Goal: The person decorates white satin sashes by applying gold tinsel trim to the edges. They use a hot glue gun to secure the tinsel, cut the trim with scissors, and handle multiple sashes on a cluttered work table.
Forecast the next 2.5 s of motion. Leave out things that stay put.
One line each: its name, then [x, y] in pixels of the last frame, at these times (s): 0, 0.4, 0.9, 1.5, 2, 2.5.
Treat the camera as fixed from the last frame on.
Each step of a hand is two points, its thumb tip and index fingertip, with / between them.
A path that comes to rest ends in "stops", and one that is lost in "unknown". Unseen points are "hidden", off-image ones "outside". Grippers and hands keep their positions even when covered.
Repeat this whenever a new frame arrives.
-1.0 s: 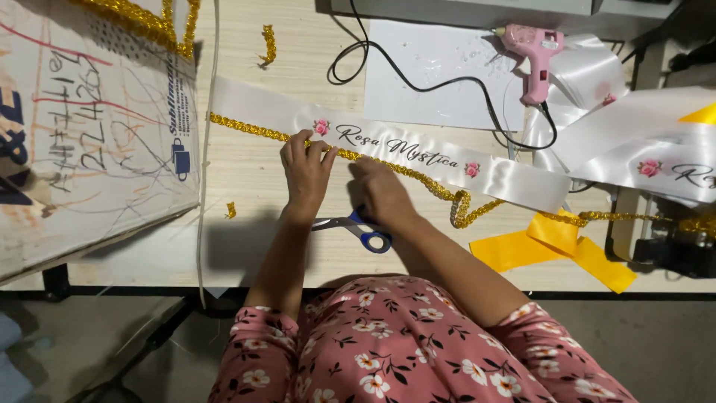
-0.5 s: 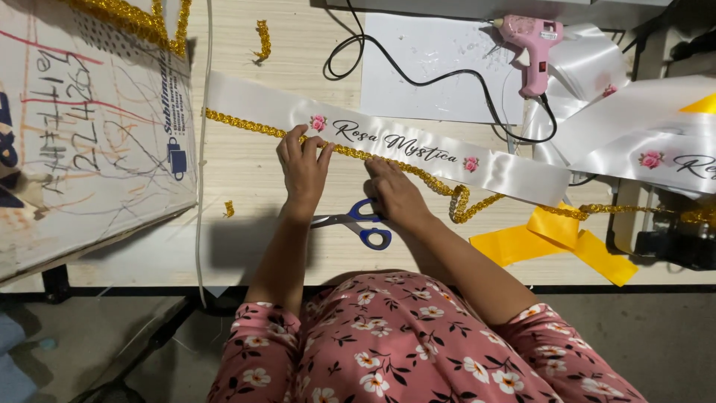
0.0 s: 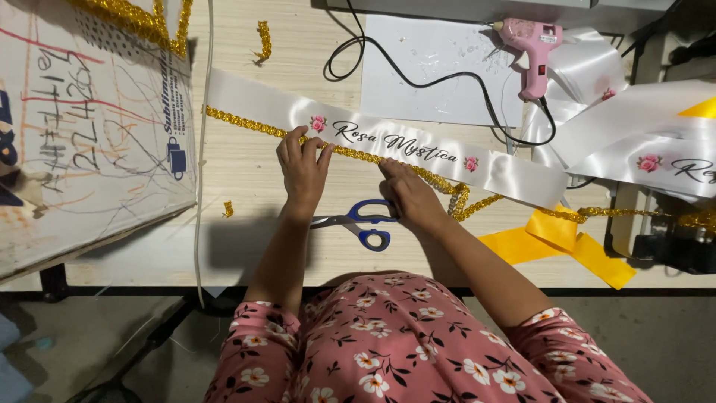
left hand: [333, 146]/[320, 144] [330, 144]/[318, 143] [325, 144]/[318, 142] [319, 143]/[316, 140] [323, 133]/[306, 124] [324, 143]/[332, 140]
right hand: [392, 191]/[393, 184] [399, 189]/[404, 186] [399, 187]/[405, 184] [421, 178]/[426, 174] [456, 191]/[463, 180] [460, 186]/[463, 178]

